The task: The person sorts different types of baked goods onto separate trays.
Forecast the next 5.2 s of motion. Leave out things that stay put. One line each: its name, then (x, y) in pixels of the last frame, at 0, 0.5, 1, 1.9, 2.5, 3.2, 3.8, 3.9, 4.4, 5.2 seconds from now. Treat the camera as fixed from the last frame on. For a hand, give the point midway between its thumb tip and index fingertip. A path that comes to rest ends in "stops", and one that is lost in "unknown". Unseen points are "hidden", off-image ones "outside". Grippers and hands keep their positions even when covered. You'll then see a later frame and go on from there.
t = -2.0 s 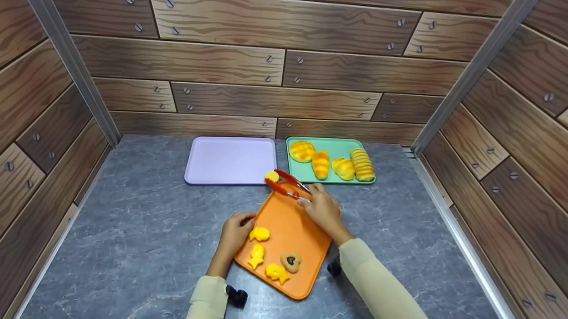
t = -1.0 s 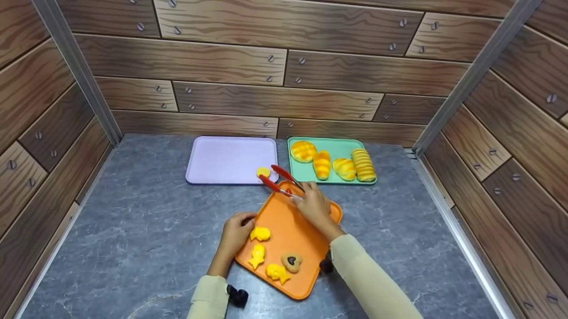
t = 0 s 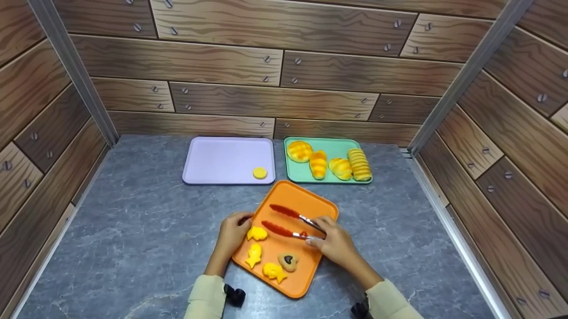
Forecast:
red-tipped metal tongs: (293, 224) (290, 235) (287, 235) (290, 233) (293, 228) (292, 197) (286, 177) (284, 175) (279, 169) (293, 178)
yellow fish-shaped cookie: (257, 233) (257, 233) (258, 232) (262, 227) (265, 221) (268, 184) (268, 164) (267, 163) stops
right hand: (315, 231) (313, 238) (309, 238) (313, 237) (316, 233) (312, 205) (304, 188) (302, 185) (297, 181) (311, 189)

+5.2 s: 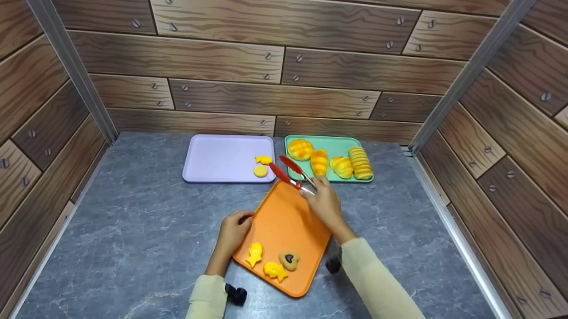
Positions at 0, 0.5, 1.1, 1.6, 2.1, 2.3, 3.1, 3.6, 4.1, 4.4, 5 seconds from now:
red-tipped metal tongs: (294, 176) (303, 212) (315, 243) (323, 258) (321, 265) (319, 264) (319, 249) (307, 218) (291, 198) (283, 188) (263, 174)
brown heart-shaped cookie: (289, 260) (289, 260) (289, 260) (289, 260) (289, 260) (289, 258) (288, 239) (281, 205) (268, 186) (263, 176) (249, 166)
right hand: (312, 188) (322, 223) (338, 251) (348, 264) (346, 268) (345, 268) (343, 257) (329, 228) (311, 209) (303, 199) (285, 186)

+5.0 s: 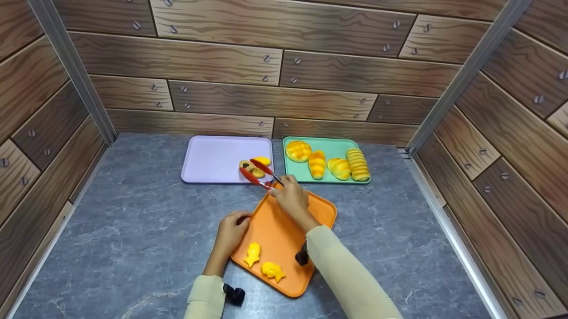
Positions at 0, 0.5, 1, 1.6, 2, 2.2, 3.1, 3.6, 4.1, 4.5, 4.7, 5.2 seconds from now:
red-tipped metal tongs: (261, 175) (254, 171) (254, 172) (272, 191) (286, 209) (291, 225) (306, 269) (306, 271) (306, 268) (307, 264) (307, 262) (309, 251)
yellow fish-shaped cookie: (272, 271) (272, 271) (272, 271) (272, 271) (272, 271) (272, 271) (272, 271) (272, 269) (273, 264) (272, 259) (273, 257) (275, 241)
right hand: (282, 187) (274, 183) (275, 185) (293, 201) (307, 222) (312, 236) (329, 272) (331, 274) (332, 272) (332, 268) (333, 267) (332, 259)

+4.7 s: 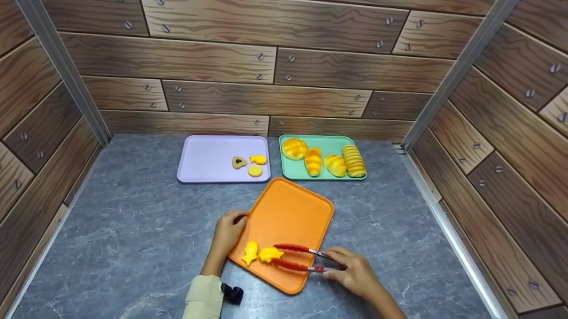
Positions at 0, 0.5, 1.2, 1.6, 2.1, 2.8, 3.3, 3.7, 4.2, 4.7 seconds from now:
red-tipped metal tongs: (304, 259) (306, 248) (299, 227) (283, 208) (262, 191) (249, 179) (241, 176) (238, 174) (259, 185) (277, 211)
yellow fish-shaped cookie: (271, 254) (272, 239) (268, 216) (251, 199) (235, 180) (227, 170) (220, 168) stops
right hand: (330, 264) (330, 255) (324, 236) (305, 218) (284, 200) (270, 190) (262, 185) (260, 184) (279, 195) (298, 220)

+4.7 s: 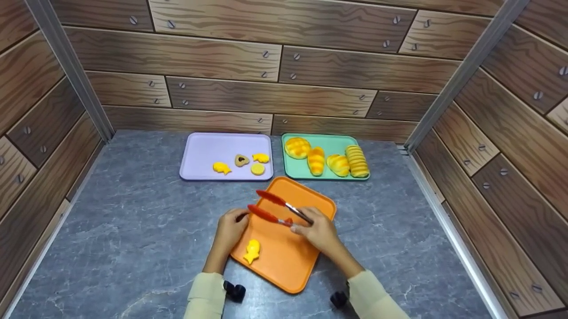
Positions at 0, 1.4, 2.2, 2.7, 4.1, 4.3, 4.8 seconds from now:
red-tipped metal tongs: (280, 210) (287, 250) (289, 249) (291, 233) (258, 180) (256, 179) (256, 175)
yellow fish-shaped cookie: (252, 251) (252, 250) (254, 247) (259, 225) (240, 172) (237, 171) (238, 167)
right hand: (301, 220) (309, 252) (311, 252) (314, 238) (280, 192) stops

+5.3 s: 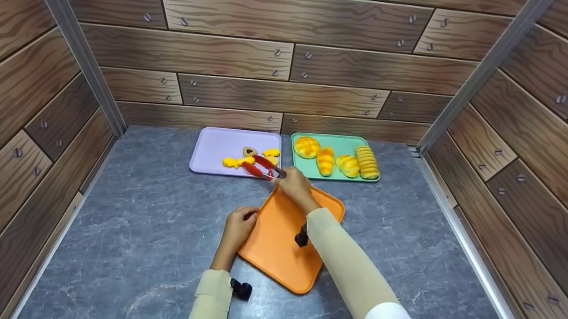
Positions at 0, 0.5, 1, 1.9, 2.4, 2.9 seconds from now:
red-tipped metal tongs: (264, 169) (268, 170) (284, 177) (364, 206) (374, 213) (374, 214)
right hand: (284, 181) (289, 180) (305, 188) (376, 224) (387, 233) (387, 234)

